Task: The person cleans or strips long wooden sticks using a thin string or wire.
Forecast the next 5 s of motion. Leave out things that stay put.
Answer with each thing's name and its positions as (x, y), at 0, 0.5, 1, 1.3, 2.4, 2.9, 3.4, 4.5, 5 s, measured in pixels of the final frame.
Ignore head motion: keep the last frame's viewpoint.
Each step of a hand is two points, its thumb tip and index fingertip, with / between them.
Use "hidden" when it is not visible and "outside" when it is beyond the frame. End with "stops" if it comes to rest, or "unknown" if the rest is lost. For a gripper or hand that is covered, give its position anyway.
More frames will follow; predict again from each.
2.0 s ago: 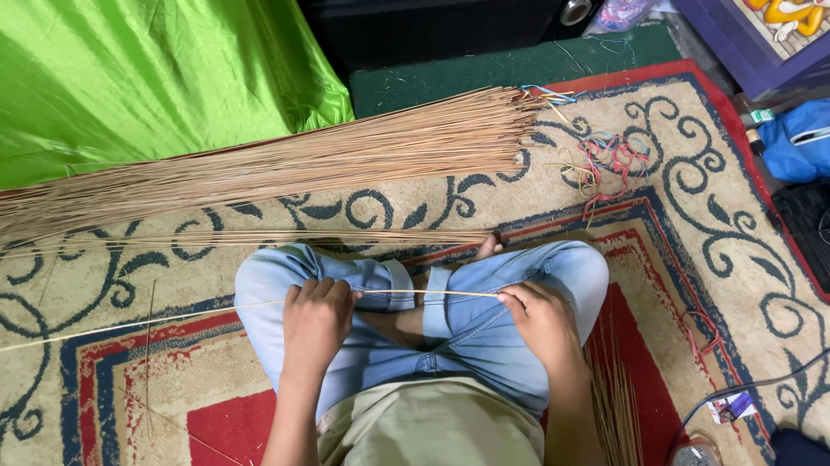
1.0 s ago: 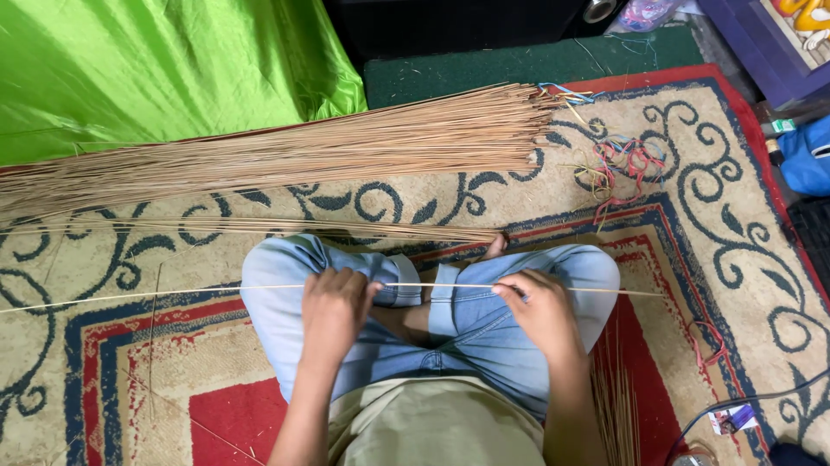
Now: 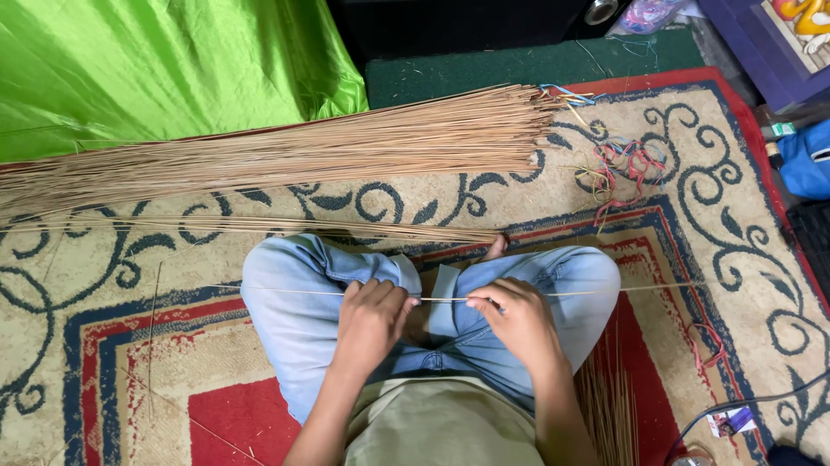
single thin wooden stick: (447, 299) (436, 296) (361, 276) (318, 261) hidden hidden hidden hidden hidden
small bundle of wooden sticks: (266, 224) (266, 224) (266, 224) (266, 224) (278, 217) (282, 220) (273, 220) (274, 223) (289, 236)
left hand: (418, 298)/(401, 308) (407, 297)/(395, 304) (405, 276)/(394, 282) (356, 257)/(348, 262) (362, 221)/(357, 216) (348, 215)/(345, 215) (362, 227)/(361, 217) (358, 226)/(357, 226) (366, 240)/(353, 237)
right hand: (467, 298)/(467, 299) (477, 298)/(476, 297) (473, 277)/(469, 273) (518, 258)/(515, 258) (486, 230)/(485, 228) (464, 241)/(457, 213) (470, 249)/(465, 226) (475, 234)/(474, 227) (528, 191)/(507, 190)

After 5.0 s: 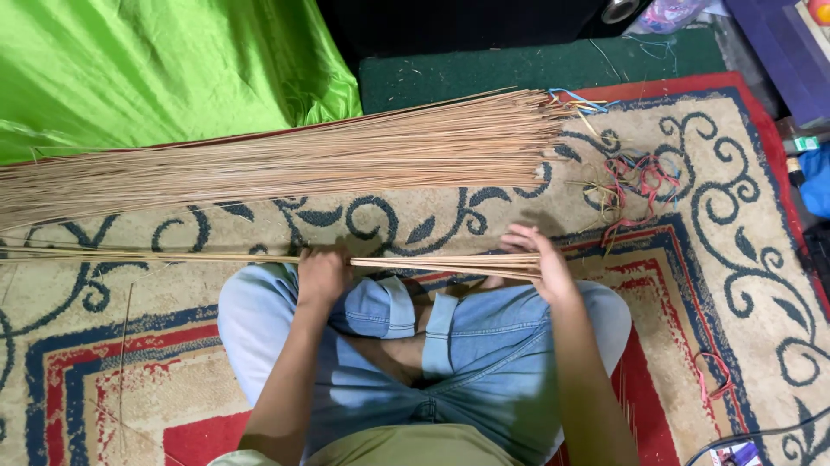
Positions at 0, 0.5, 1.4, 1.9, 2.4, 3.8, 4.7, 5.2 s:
left hand: (356, 270)/(342, 265) (376, 260)/(354, 248) (377, 256)/(360, 254) stops
right hand: (535, 229)/(511, 223) (555, 221)/(540, 213) (542, 220)/(528, 212) (534, 220)/(510, 214) (524, 231)/(524, 209) (528, 229)/(519, 212) (523, 228)/(515, 214) (520, 229)/(515, 218)

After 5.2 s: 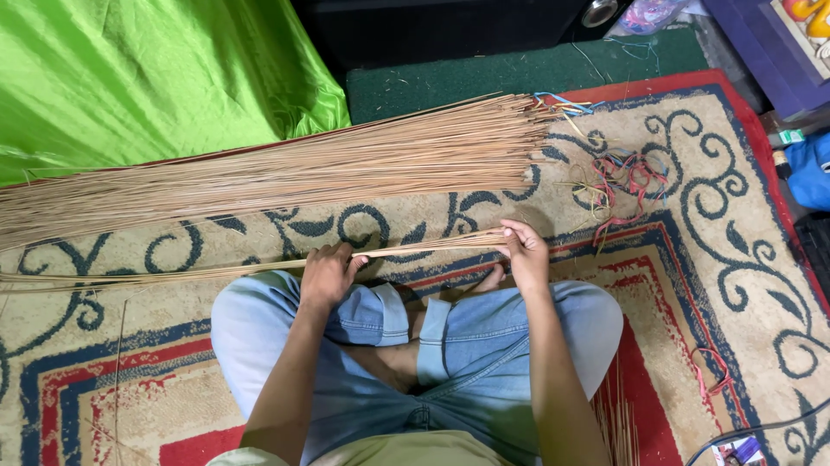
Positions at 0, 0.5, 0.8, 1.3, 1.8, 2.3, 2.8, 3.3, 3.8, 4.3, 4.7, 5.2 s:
small bundle of wooden sticks: (262, 267) (262, 265) (262, 263) (263, 264) (264, 263) (262, 262) (265, 269) (273, 267) (268, 272) (270, 270) (269, 270) (247, 253)
left hand: (366, 259)/(349, 260) (367, 258)/(350, 259) (368, 258)/(350, 259) (366, 258)/(349, 260) (370, 264)/(353, 262) (372, 267)/(353, 256) (356, 273)/(345, 273) (385, 271)/(362, 262) (387, 279)/(366, 276) (381, 273)/(367, 272) (382, 269)/(362, 274) (386, 257)/(361, 253)
right hand: (508, 230)/(502, 220) (500, 230)/(499, 223) (507, 228)/(504, 221) (517, 223)/(497, 219) (511, 220)/(484, 225) (502, 228)/(504, 257) (517, 221)/(489, 240) (549, 223)/(531, 239) (504, 230)/(484, 235) (526, 221)/(489, 224) (499, 225)/(475, 231) (453, 262)/(463, 251)

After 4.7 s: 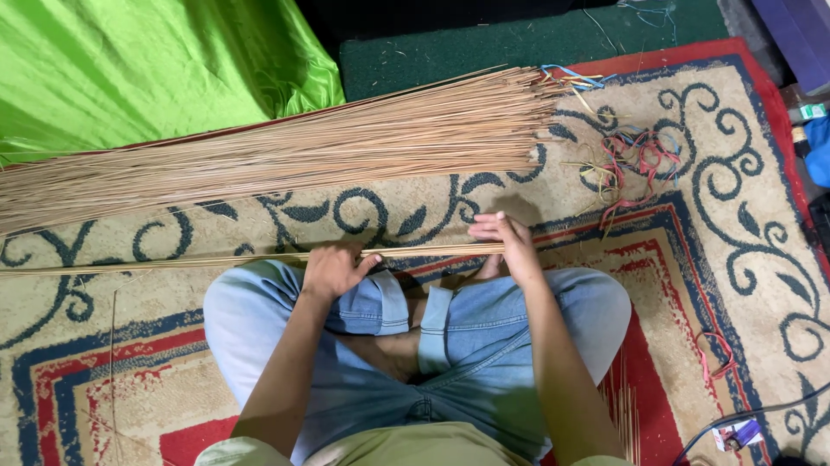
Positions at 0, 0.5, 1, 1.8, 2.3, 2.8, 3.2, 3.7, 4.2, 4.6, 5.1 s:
small bundle of wooden sticks: (259, 259) (237, 240) (242, 242) (233, 236) stops
single thin wooden stick: hidden hidden hidden hidden hidden (296, 190) (301, 203) (318, 195) (336, 266) (304, 306) (402, 315)
left hand: (378, 257)/(358, 262) (382, 244)/(357, 239) (378, 243)/(365, 236) (363, 216)/(344, 190) (359, 212)/(339, 181) (349, 206)/(337, 191) (343, 206)/(339, 202) (337, 208)/(339, 196) (363, 265)/(355, 271) (397, 304)/(387, 310) (388, 318)/(372, 333)
right hand: (502, 210)/(477, 215) (453, 247)/(463, 236) (454, 241)/(460, 233) (449, 239)/(455, 218) (443, 231)/(452, 212) (448, 222)/(455, 208) (450, 226)/(458, 199) (468, 208)/(474, 207) (442, 267)/(443, 261) (461, 305)/(459, 301) (503, 321)/(499, 309)

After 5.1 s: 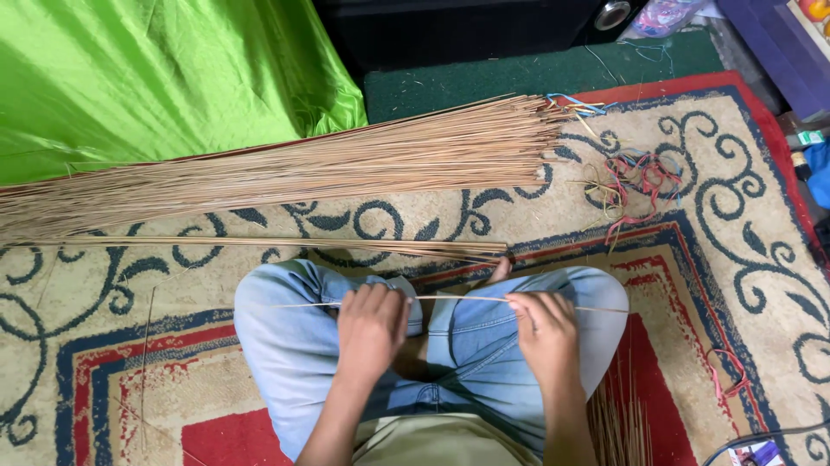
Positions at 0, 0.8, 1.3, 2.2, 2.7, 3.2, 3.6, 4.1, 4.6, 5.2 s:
single thin wooden stick: (421, 298) (482, 318) (468, 316) (450, 321) (421, 309) (389, 310) (299, 340) (267, 332) (275, 342) (267, 337)
left hand: (409, 297)/(395, 310) (405, 323)/(390, 335) (402, 323)/(395, 326) (361, 322)/(354, 327) (301, 315)/(291, 324) (334, 317)/(319, 328) (386, 329)/(375, 336) (382, 322)/(369, 325) (371, 322)/(359, 334) (385, 336)/(377, 339)
right hand: (514, 309)/(510, 297) (485, 326)/(476, 314) (480, 317)/(472, 317) (502, 327)/(501, 326) (550, 328)/(549, 325) (538, 319)/(537, 318) (484, 331)/(478, 329) (508, 326)/(502, 324) (515, 330)/(512, 330) (508, 341)/(503, 339)

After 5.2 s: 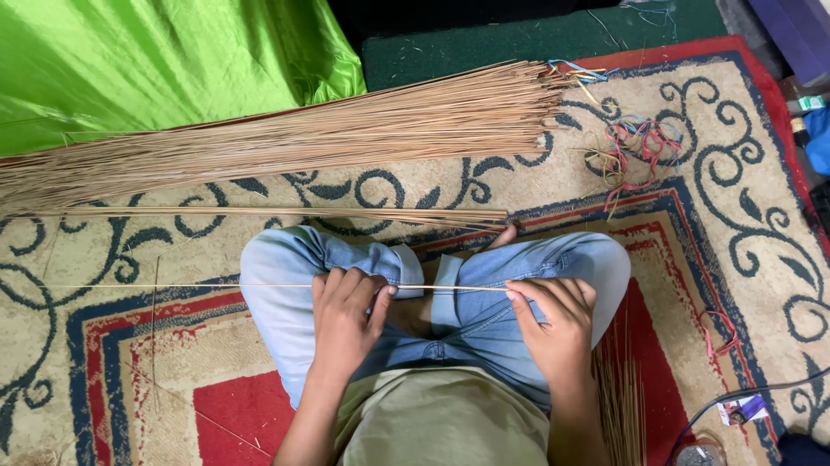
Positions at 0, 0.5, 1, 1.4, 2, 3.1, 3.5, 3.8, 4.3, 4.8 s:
single thin wooden stick: (279, 286) (274, 282) (275, 284) (275, 285) (276, 285) (274, 285) (272, 284) (270, 287) (259, 268) (290, 280)
left hand: (393, 287)/(385, 290) (397, 290)/(390, 293) (401, 291)/(389, 298) (400, 292)/(386, 300) (400, 292)/(388, 300) (407, 292)/(395, 298) (399, 289)/(398, 287) (387, 285)/(387, 284) (457, 298)/(447, 298) (466, 297)/(466, 305)
right hand: (512, 290)/(507, 287) (502, 295)/(500, 292) (506, 296)/(500, 290) (501, 296)/(496, 292) (503, 290)/(500, 293) (508, 294)/(506, 296) (517, 288)/(511, 291) (510, 292)/(509, 290) (495, 303)/(496, 302) (486, 306)/(485, 306)

